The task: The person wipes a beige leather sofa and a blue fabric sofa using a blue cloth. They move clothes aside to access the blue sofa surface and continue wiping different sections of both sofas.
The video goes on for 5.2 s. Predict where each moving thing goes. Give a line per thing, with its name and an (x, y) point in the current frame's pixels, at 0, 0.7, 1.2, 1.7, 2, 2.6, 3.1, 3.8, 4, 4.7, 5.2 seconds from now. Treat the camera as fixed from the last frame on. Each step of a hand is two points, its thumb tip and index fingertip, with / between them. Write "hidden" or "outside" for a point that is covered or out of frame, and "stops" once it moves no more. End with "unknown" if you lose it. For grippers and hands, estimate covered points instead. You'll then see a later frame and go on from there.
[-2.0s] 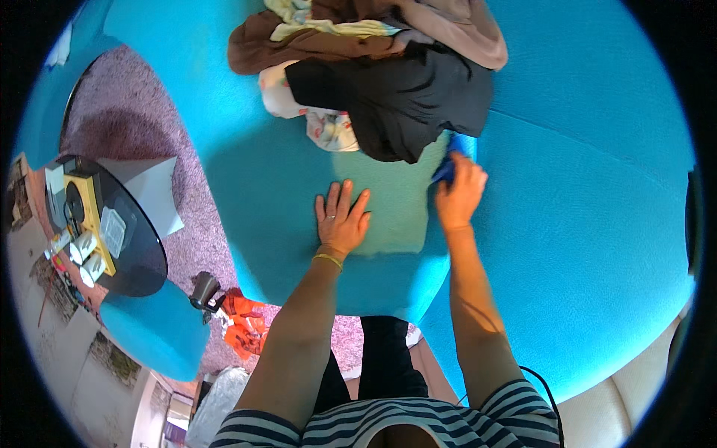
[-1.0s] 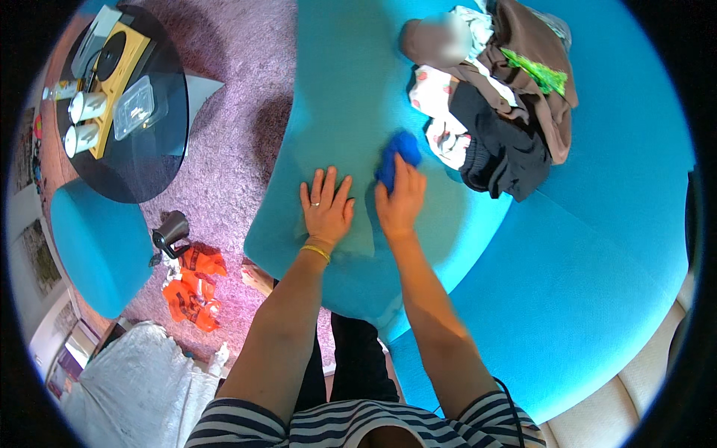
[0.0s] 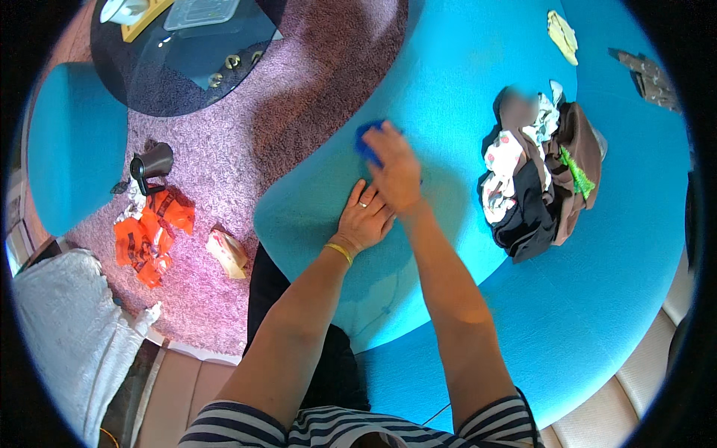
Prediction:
blue cleaning cloth: (371, 140) (332, 153) (378, 131) (412, 110) (311, 170) (294, 174) (320, 175) (377, 111) (359, 133) (350, 133) (432, 83)
left hand: (391, 215)/(395, 202) (342, 204)/(341, 182) (347, 203)/(347, 182) (352, 206)/(353, 186) (348, 209)/(348, 191) (300, 181)/(281, 163) (335, 202)/(333, 175) (382, 131)/(379, 109) (364, 160)/(365, 137) (348, 141)/(349, 132) (428, 104)/(435, 89)
right hand: (379, 160)/(371, 135) (334, 163)/(329, 159) (359, 129)/(360, 126) (374, 116)/(380, 116) (318, 176)/(314, 170) (298, 176)/(297, 169) (416, 112)/(426, 93) (408, 127)/(419, 107) (407, 128)/(417, 108) (406, 128)/(415, 109) (396, 129)/(413, 113)

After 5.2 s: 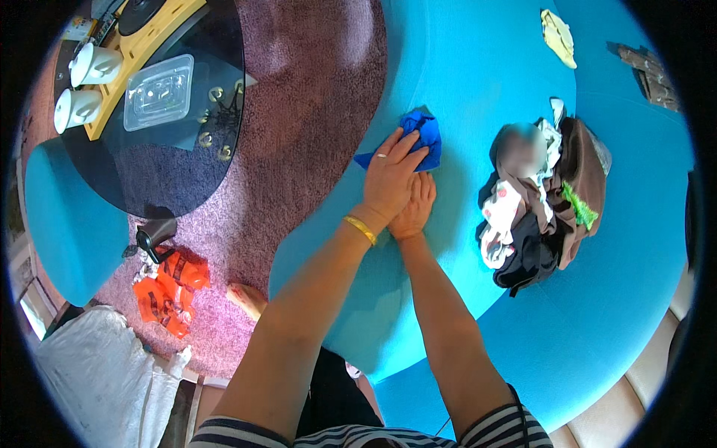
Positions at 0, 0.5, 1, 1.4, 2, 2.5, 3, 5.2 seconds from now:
blue cleaning cloth: (417, 139) (429, 178) (429, 145) (445, 126) (492, 72) (439, 130) (426, 104) (499, 134)
left hand: (415, 165)/(421, 146) (418, 196)/(420, 175) (411, 189)/(403, 160) (407, 190)/(401, 160) (403, 195)/(393, 166) (404, 205)/(393, 177) (394, 173)/(387, 156) (459, 149)/(477, 116)
right hand: (386, 187)/(401, 166) (425, 189)/(439, 161) (438, 162)/(437, 143) (445, 149)/(450, 130) (487, 91)/(489, 74) (446, 153)/(443, 130) (420, 119)/(425, 104) (498, 139)/(515, 134)

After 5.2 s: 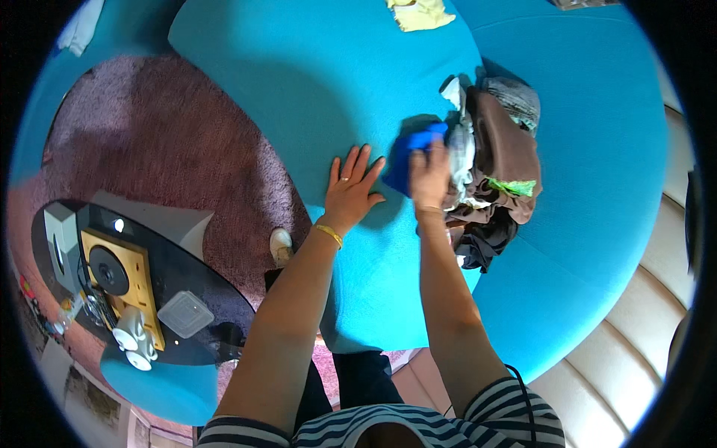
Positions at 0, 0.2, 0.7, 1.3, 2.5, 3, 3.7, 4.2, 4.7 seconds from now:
blue cleaning cloth: (413, 152) (385, 120) (450, 166) hidden (453, 130) (592, 125) (654, 137) (646, 182) (666, 136)
pile of mixed clothes: (493, 170) (493, 170) (492, 174) (505, 222) stops
left hand: (384, 197)/(383, 160) (386, 200)/(381, 161) (385, 200)/(383, 160) (377, 197)/(374, 157) (455, 144)/(443, 144) (583, 134)/(579, 120) (653, 145)/(659, 122) (641, 213)/(652, 201) (664, 153)/(667, 146)
right hand: (414, 159)/(428, 141) (378, 151)/(374, 122) (449, 179)/(458, 157) (455, 64)/(455, 50) (447, 148)/(443, 127) (601, 140)/(611, 125) (662, 174)/(667, 167) (668, 176)/(670, 169) (672, 179)/(675, 175)

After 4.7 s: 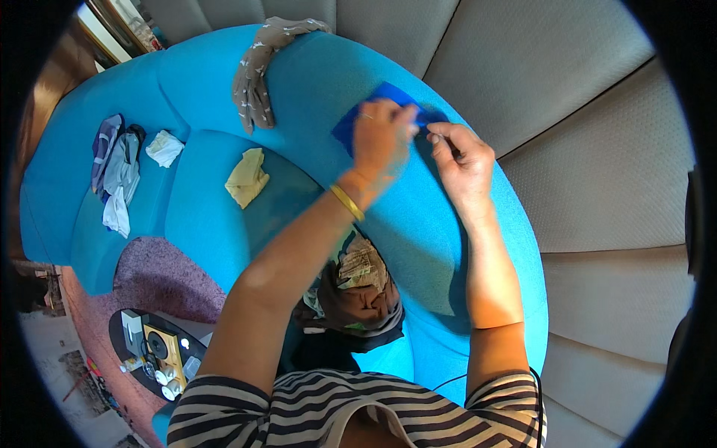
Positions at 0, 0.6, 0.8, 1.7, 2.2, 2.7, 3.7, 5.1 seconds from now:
blue cleaning cloth: (382, 114) (436, 101) (394, 127) (455, 227) (380, 151) (436, 256) (404, 195) (385, 210)
left hand: (405, 129)/(406, 115) (433, 109)/(434, 95) (443, 148)/(445, 137) (486, 254)/(495, 239) (387, 170)/(379, 157) (442, 255)/(437, 232) (403, 213)/(408, 199) (396, 221)/(381, 202)
right hand: (434, 139)/(430, 130) (453, 130)/(449, 121) (454, 125)/(448, 115) (507, 165)/(501, 154) (468, 178)/(461, 167) (469, 179)/(462, 169) (456, 191)/(448, 182) (380, 197)/(371, 192)

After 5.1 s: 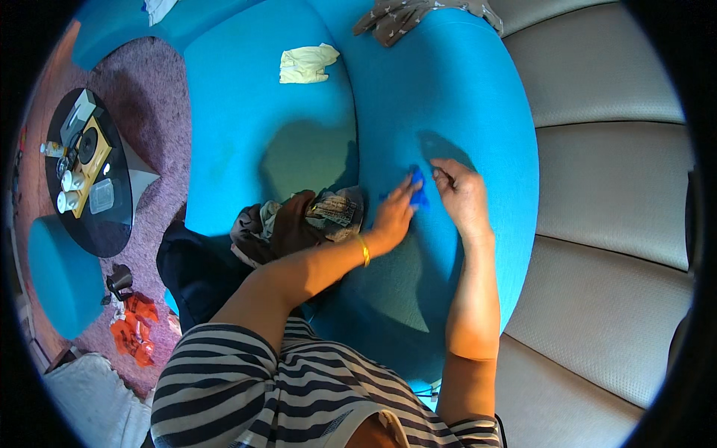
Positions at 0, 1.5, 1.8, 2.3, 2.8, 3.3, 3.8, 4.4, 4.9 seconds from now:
blue cleaning cloth: (414, 188) (414, 180) (439, 105) (396, 163) (446, 108) (455, 83) (376, 151) (407, 88) (380, 146)
left hand: (414, 205)/(418, 179) (422, 207)/(428, 178) (451, 128)/(453, 102) (404, 161)/(399, 144) (446, 138)/(453, 117) (466, 108)/(473, 86) (387, 158)/(380, 151) (422, 113)/(420, 89) (399, 158)/(392, 139)
right hand: (438, 174)/(435, 163) (453, 163)/(450, 155) (453, 161)/(450, 150) (454, 143)/(457, 129) (465, 141)/(475, 114) (466, 127)/(478, 105) (441, 133)/(443, 110) (435, 118)/(436, 97) (407, 140)/(406, 122)

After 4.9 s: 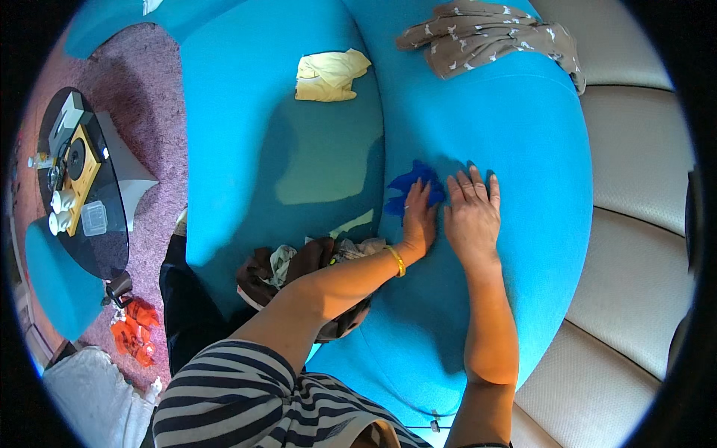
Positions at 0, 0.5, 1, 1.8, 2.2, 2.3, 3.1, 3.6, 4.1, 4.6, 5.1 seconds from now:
blue cleaning cloth: (413, 187) (384, 150) (415, 169) (530, 125) (556, 104) (569, 142) (578, 164) (576, 91) (478, 83) (556, 72) (540, 33)
brown garment with white pattern: (482, 36) (482, 36) (482, 36) (482, 36) (482, 36) (482, 36) (482, 36) (530, 26) (438, 47) (570, 22) (570, 22)
left hand: (434, 205)/(428, 181) (392, 161)/(391, 145) (423, 180)/(427, 178) (532, 177)/(551, 162) (559, 146)/(578, 140) (563, 189)/(581, 187) (576, 203)/(586, 201) (572, 105)/(572, 97) (475, 102)/(474, 93) (566, 124)/(582, 112) (539, 50)/(548, 45)
right hand: (453, 202)/(455, 179) (443, 203)/(443, 185) (437, 209)/(441, 183) (505, 202)/(519, 170) (500, 205)/(509, 187) (493, 211)/(501, 194) (566, 223)/(588, 213) (567, 227)/(586, 212) (556, 155)/(574, 136) (585, 116)/(590, 106) (576, 113)/(583, 109)

